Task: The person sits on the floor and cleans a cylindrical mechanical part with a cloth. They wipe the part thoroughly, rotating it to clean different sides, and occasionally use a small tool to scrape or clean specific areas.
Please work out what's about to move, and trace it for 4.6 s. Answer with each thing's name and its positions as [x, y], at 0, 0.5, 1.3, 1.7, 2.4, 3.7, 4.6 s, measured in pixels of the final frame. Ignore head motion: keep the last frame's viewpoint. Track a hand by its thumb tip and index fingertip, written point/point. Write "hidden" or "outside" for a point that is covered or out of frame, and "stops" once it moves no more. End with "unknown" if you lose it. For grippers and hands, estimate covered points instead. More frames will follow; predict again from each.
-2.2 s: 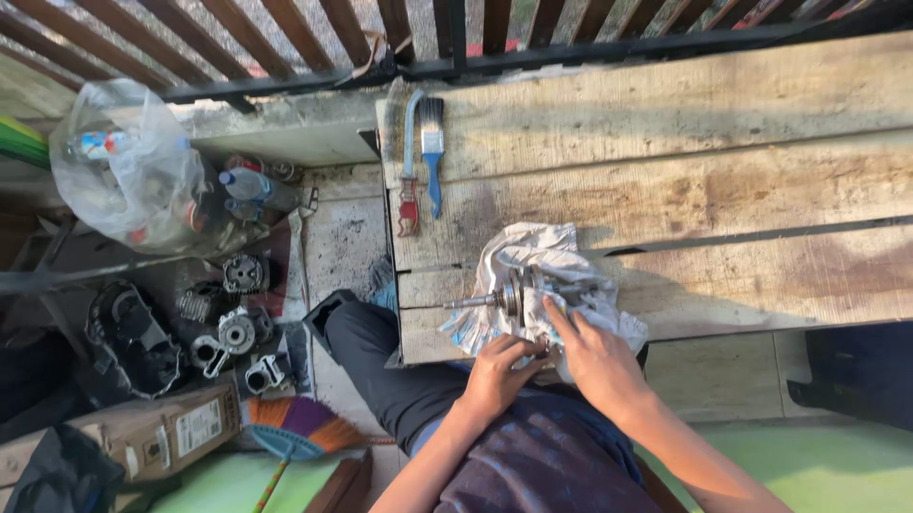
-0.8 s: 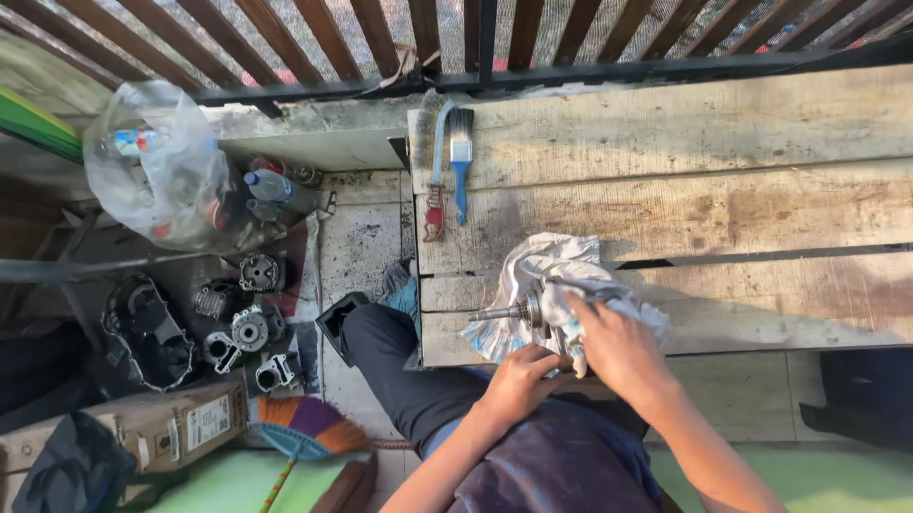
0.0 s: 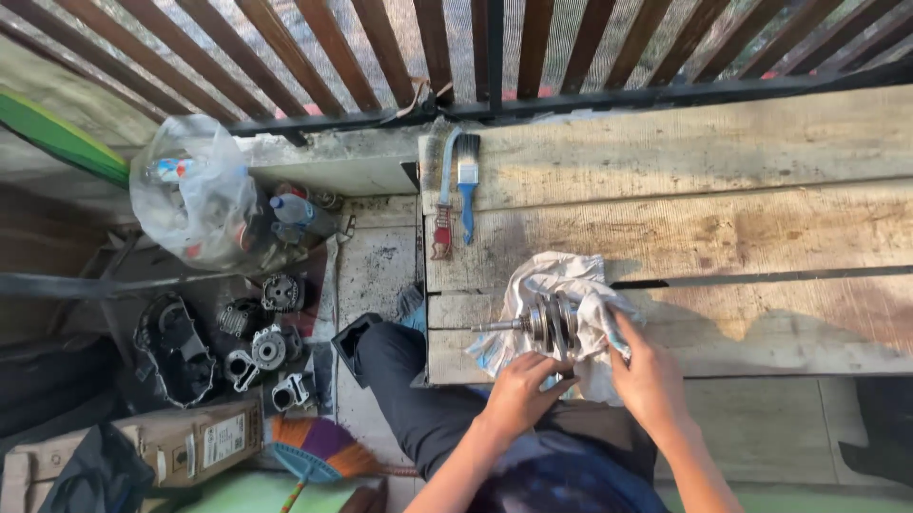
metal crankshaft with connecting rod: [549, 322] [534, 313] [520, 320] [538, 318] [545, 305] [535, 318] [536, 313]
stained white cloth: [572, 302] [554, 297] [563, 309] [566, 315] [583, 306] [546, 301] [553, 302]
left hand: [572, 381]/[568, 369] [564, 363]/[563, 352] [567, 368]/[562, 364] [568, 373]/[561, 357] [567, 365]/[558, 349] [567, 356]/[562, 342] [566, 350]/[561, 337]
right hand: [614, 349]/[612, 315] [574, 309]/[556, 270] [573, 334]/[552, 306] [611, 335]/[590, 295] [640, 314]/[619, 263] [559, 282]/[557, 288] [573, 281]/[572, 295]

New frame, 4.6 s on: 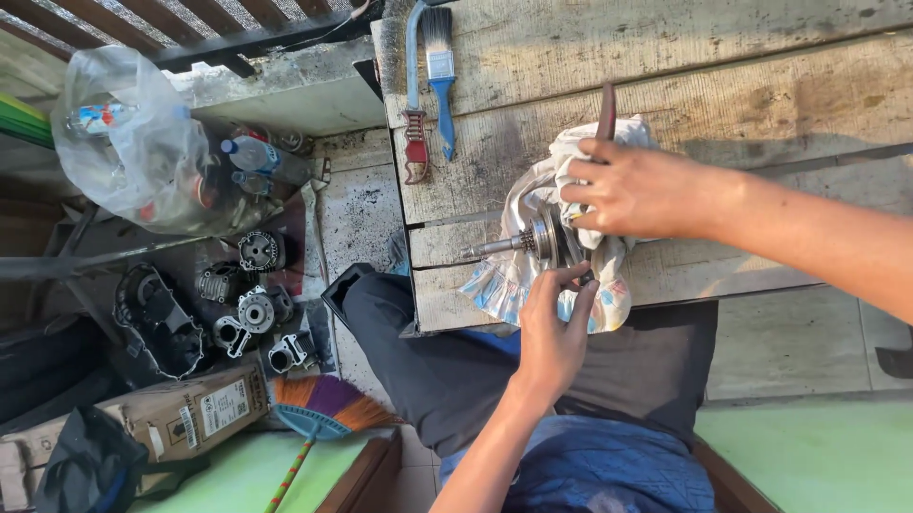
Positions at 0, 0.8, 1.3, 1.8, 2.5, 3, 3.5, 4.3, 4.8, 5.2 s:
metal crankshaft with connecting rod: [552, 239] [557, 245] [560, 241] [559, 239] [564, 236] [573, 243] [553, 245] [558, 248] [572, 249] [553, 222]
stained white cloth: [573, 228] [572, 226] [585, 220] [582, 211] [595, 231] [599, 238] [576, 238] [589, 250] [610, 257] [582, 267]
small tool with dark red handle: [605, 124] [582, 113] [657, 54] [652, 65] [744, 217] [728, 222] [711, 226] hidden hidden hidden
left hand: [594, 282]/[586, 267] [598, 285]/[590, 269] [597, 300]/[588, 280] [593, 298]/[584, 276] [601, 297]/[596, 294] [582, 292]/[551, 296] [572, 291]/[545, 290] [577, 308]/[550, 322] [598, 283]/[589, 258] [551, 133]/[546, 135]
right hand: [599, 198]/[597, 217] [585, 198]/[580, 208] [626, 153]/[584, 165] [613, 156]/[591, 164] [639, 210]/[606, 181] [658, 228]/[637, 205] [597, 221]/[590, 221] [636, 298]/[643, 257] [678, 295]/[688, 264] [604, 300]/[600, 259]

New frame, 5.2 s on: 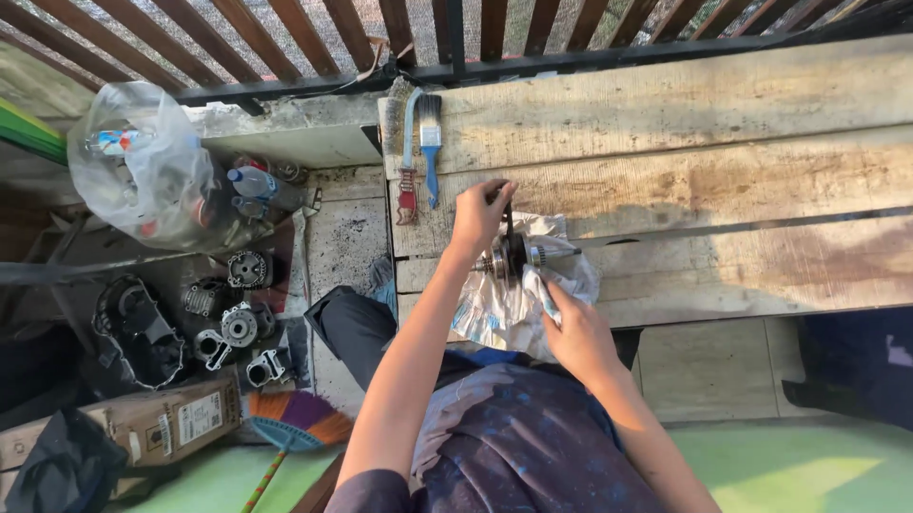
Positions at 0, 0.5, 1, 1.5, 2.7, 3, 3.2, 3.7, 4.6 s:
metal crankshaft with connecting rod: [512, 254] [512, 273] [515, 271] [515, 265] [510, 271] [512, 282] [515, 277] [522, 269] [513, 273]
stained white cloth: [534, 289] [541, 284] [537, 283] [543, 271] [539, 280] [538, 293] [536, 292] [535, 289] [530, 302]
left hand: [514, 186]/[510, 186] [512, 206]/[509, 209] [510, 219]/[506, 223] [510, 215]/[505, 219] [518, 216]/[515, 214] [516, 220]/[513, 216] [517, 226]/[514, 226] [514, 229]/[508, 222] [508, 230]/[503, 220]
right hand: [549, 315]/[547, 284] [539, 311]/[539, 282] [541, 326]/[539, 300] [534, 317]/[530, 283] [537, 311]/[536, 280] [540, 328]/[540, 287] [541, 327]/[542, 286] [538, 327]/[546, 289] [543, 340]/[542, 301]

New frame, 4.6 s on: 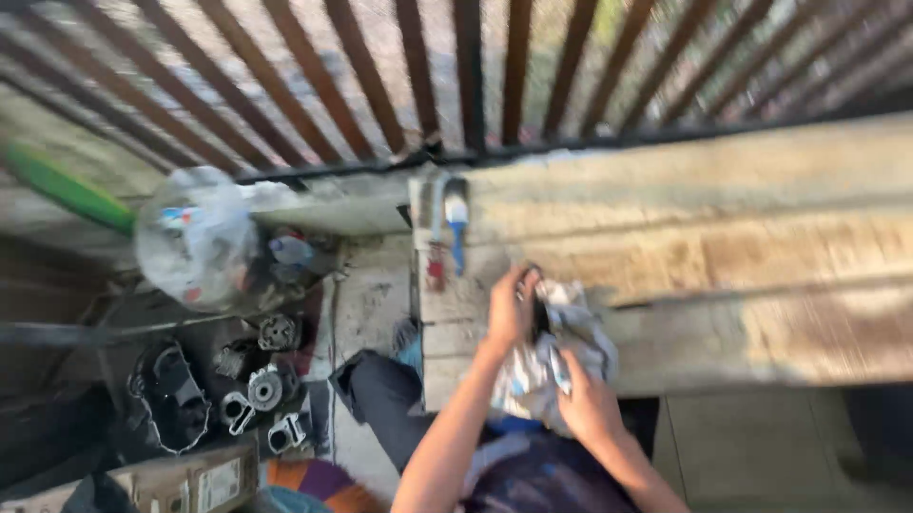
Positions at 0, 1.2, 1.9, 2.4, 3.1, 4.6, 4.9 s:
metal crankshaft with connecting rod: [539, 321] [537, 318] [551, 314] [527, 319] [519, 322] [536, 303] [537, 301]
stained white cloth: [553, 352] [561, 333] [559, 330] [555, 330] [554, 318] [565, 326] [561, 329]
small tool with dark red handle: hidden hidden [620, 429] [624, 399] [579, 273] [618, 403] hidden
left hand: [537, 279]/[533, 269] [532, 277]/[532, 273] [558, 327]/[555, 305] [534, 364]/[520, 351] [536, 350]/[516, 337] [536, 350]/[515, 332] [508, 334]/[493, 307]
right hand: [565, 392]/[565, 352] [564, 377]/[563, 344] [585, 352]/[593, 329] [566, 331]/[567, 311] [545, 284]/[553, 281] [583, 335]/[597, 309] [576, 356]/[581, 324]

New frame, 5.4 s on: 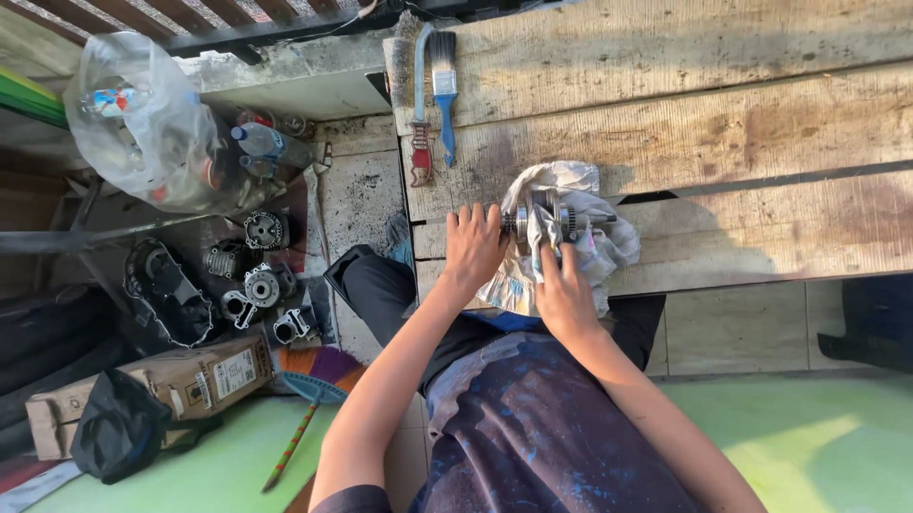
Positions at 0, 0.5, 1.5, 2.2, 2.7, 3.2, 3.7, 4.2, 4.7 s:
metal crankshaft with connecting rod: [539, 224] [528, 201] [529, 194] [529, 200] [531, 199] [531, 198] stops
stained white cloth: [564, 244] [559, 239] [555, 242] [550, 242] [548, 246] stops
right hand: [544, 280]/[541, 245] [565, 267]/[556, 236] [565, 260]/[555, 243] [564, 262]/[557, 245] [558, 264]/[551, 248] [560, 269]/[553, 246] [551, 259]/[547, 237] [549, 257]/[556, 230] [544, 251]/[558, 235]

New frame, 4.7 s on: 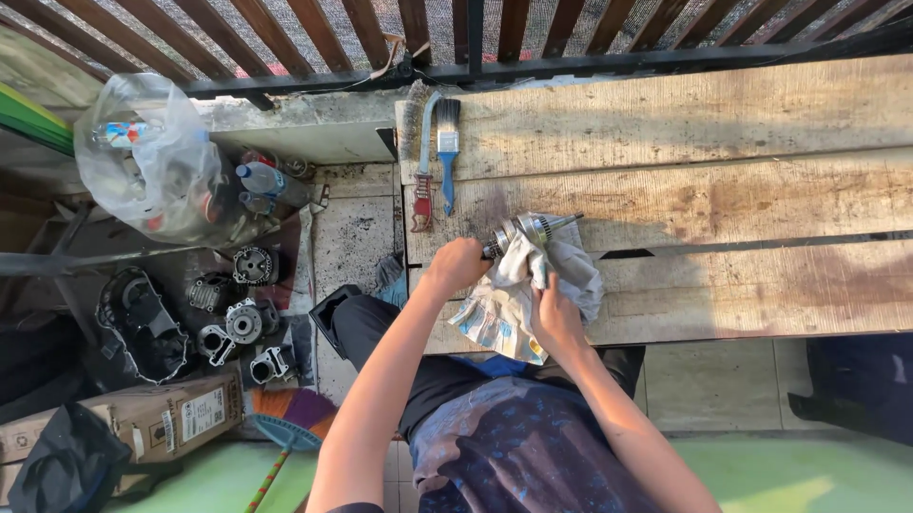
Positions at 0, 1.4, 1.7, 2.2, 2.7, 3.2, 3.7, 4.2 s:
metal crankshaft with connecting rod: [519, 235] [528, 243] [530, 253] [526, 263] [525, 260] [524, 256] stops
stained white cloth: [531, 288] [525, 301] [533, 292] [538, 295] [542, 304] stops
left hand: [487, 265]/[472, 266] [507, 275]/[488, 266] [508, 286]/[492, 280] [509, 288]/[494, 278] [513, 294]/[492, 274] [513, 277]/[489, 257] [500, 264]/[491, 256] [511, 274]/[487, 235]
right hand: [533, 292]/[547, 276] [538, 305]/[546, 284] [539, 312]/[547, 294] [543, 316]/[553, 297] [546, 336]/[559, 316] [565, 337]/[580, 316] [543, 336]/[549, 317] [550, 331]/[559, 309]

